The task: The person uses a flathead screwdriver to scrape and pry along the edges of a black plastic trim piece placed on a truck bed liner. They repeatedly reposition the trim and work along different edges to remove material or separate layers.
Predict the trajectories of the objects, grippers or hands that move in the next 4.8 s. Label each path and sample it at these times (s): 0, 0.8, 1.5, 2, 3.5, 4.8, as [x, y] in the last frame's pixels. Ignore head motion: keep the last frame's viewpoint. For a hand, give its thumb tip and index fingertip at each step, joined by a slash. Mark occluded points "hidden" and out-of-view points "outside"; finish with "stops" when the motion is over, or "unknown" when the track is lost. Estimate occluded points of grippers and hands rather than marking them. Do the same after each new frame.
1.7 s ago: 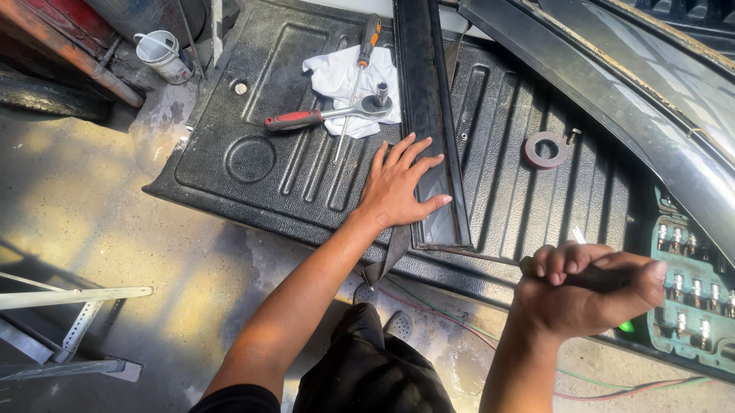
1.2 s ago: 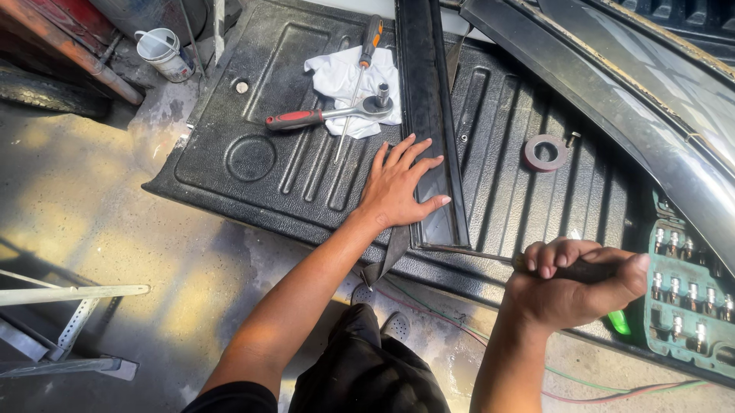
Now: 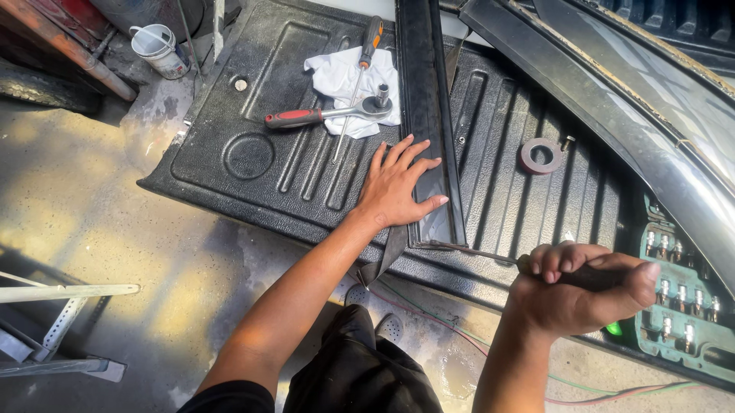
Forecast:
long black plastic trim piece: [425, 112] [427, 113] [425, 114] [424, 101] [423, 98] [431, 94]
flathead screwdriver with black and yellow handle: [523, 264] [514, 262] [511, 261] [523, 267] [512, 265] [517, 362]
left hand: [442, 203]/[435, 164] [443, 202]/[436, 163] [443, 202]/[435, 166] [443, 201]/[434, 164] [443, 199]/[433, 163] [445, 254]/[441, 242]
right hand: [643, 273]/[579, 269] [644, 279]/[582, 278] [648, 275]/[586, 270] [636, 271]/[573, 274] [634, 284]/[573, 280] [614, 341]/[576, 344]

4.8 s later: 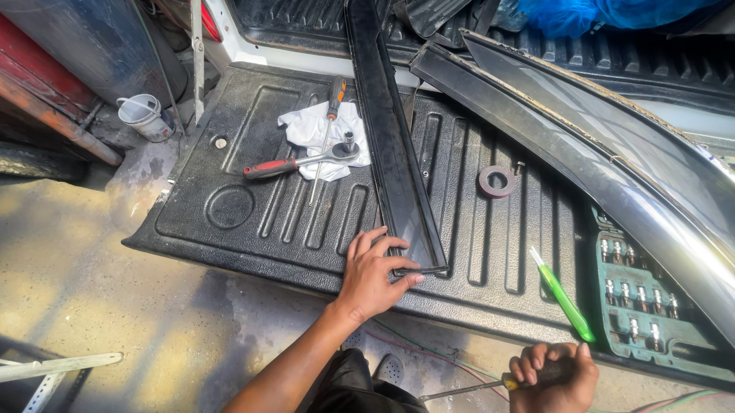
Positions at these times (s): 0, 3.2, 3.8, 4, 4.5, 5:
long black plastic trim piece: [389, 138] [378, 154] [298, 76] [321, 85] [331, 113] [327, 166]
flathead screwdriver with black and yellow handle: [505, 382] hidden hidden hidden [434, 348] [421, 344]
left hand: [420, 281]/[415, 269] [368, 175]/[378, 136] [352, 153]/[367, 98] [378, 178]/[389, 123] [409, 192]/[414, 134] [407, 210]/[410, 156]
right hand: [590, 347]/[556, 356] [559, 377]/[557, 367] [514, 391]/[523, 375] [499, 406]/[512, 386] [422, 393]/[438, 365] [417, 389]/[432, 347]

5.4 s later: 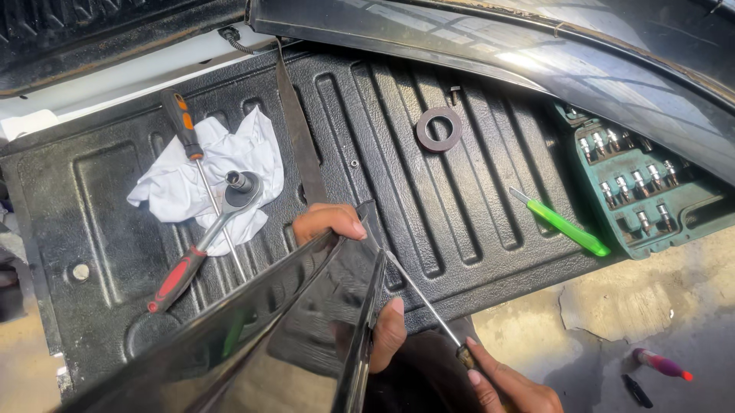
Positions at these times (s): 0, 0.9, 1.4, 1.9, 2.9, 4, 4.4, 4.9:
long black plastic trim piece: [293, 338] [293, 327] [305, 315] [304, 312] [260, 311] [250, 310] [252, 307] [252, 304]
flathead screwdriver with black and yellow handle: [459, 346] [461, 333] [451, 336] [446, 337] [442, 344] [439, 329] [428, 324] [435, 337]
left hand: [396, 300]/[351, 231] [398, 300]/[358, 240] [398, 295]/[363, 239] [393, 298]/[362, 249] [317, 256]/[333, 230] [307, 254]/[330, 231] [307, 250]/[324, 230] [305, 252]/[323, 232]
right hand: [469, 371]/[470, 339] [477, 358]/[472, 329] [464, 360]/[461, 331] [461, 365]/[459, 335] [451, 366]/[449, 333] [448, 349]/[446, 318] [442, 353]/[442, 320] [447, 363]/[446, 327]

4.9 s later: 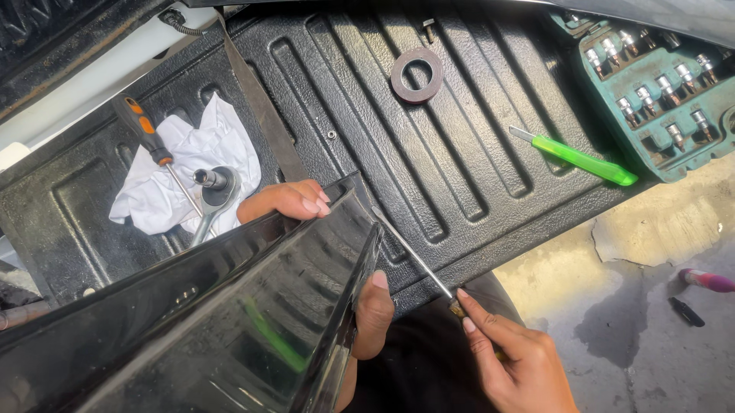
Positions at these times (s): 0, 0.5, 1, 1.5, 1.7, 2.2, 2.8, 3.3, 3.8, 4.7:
long black plastic trim piece: [247, 304] [247, 304] [245, 307] [244, 308] [246, 308] [246, 308] [244, 308] [241, 305] [227, 302] [230, 283]
flathead screwdriver with black and yellow handle: [452, 301] [452, 293] [452, 289] [450, 290] [451, 292] [449, 296] [449, 295] [447, 287] [437, 282] [443, 283]
left hand: [292, 240]/[308, 215] [292, 239]/[314, 211] [295, 236]/[316, 209] [299, 235]/[319, 208] [298, 236]/[318, 209] [296, 242]/[314, 213] [279, 245]/[305, 215] [306, 294]/[302, 237] [329, 277]/[290, 211] [398, 236]/[324, 167]
right hand: [468, 326]/[462, 288] [467, 322]/[460, 283] [470, 320]/[463, 280] [468, 323]/[459, 283] [465, 321]/[459, 280] [461, 324]/[455, 284] [463, 323]/[459, 289] [466, 320]/[459, 284] [458, 311]/[448, 275] [459, 309]/[451, 276]

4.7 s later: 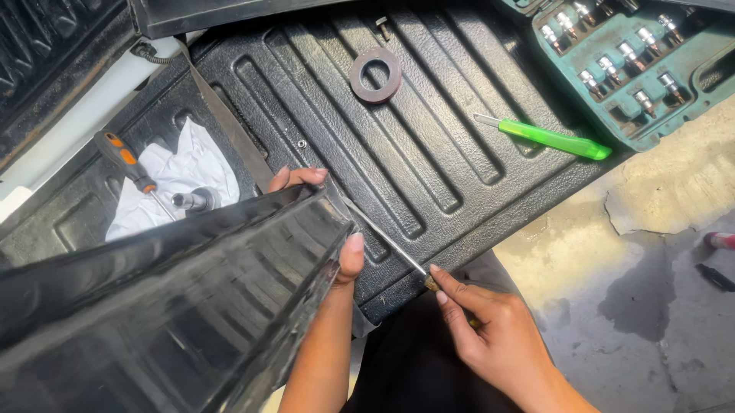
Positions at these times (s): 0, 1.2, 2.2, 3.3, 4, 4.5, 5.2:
long black plastic trim piece: [201, 298] [240, 265] [241, 266] [242, 271] [235, 273] [240, 269] [238, 267]
left hand: [363, 235]/[286, 176] [345, 231]/[255, 171] [349, 229]/[261, 173] [350, 229]/[263, 173] [347, 230]/[266, 179] [348, 231]/[267, 179] [350, 232]/[260, 174]
right hand: [443, 300]/[433, 268] [436, 315]/[429, 281] [433, 315]/[425, 279] [438, 306]/[428, 271] [432, 311]/[425, 276] [431, 302]/[423, 269] [431, 303]/[424, 269]

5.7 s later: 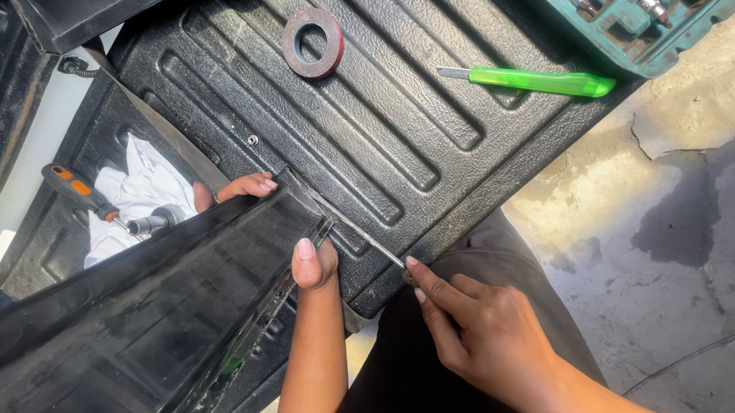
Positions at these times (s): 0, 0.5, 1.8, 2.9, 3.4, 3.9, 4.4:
long black plastic trim piece: [178, 301] [182, 293] [191, 287] [197, 282] [193, 283] [194, 279] [190, 284]
flathead screwdriver with black and yellow handle: [404, 268] [395, 267] [398, 269] [392, 260] [397, 263] [393, 256] [390, 252]
right hand: [419, 298]/[407, 261] [413, 298]/[403, 260] [413, 298]/[404, 261] [410, 296]/[399, 257] [416, 292]/[404, 257] [414, 286]/[401, 250] [413, 286]/[399, 248]

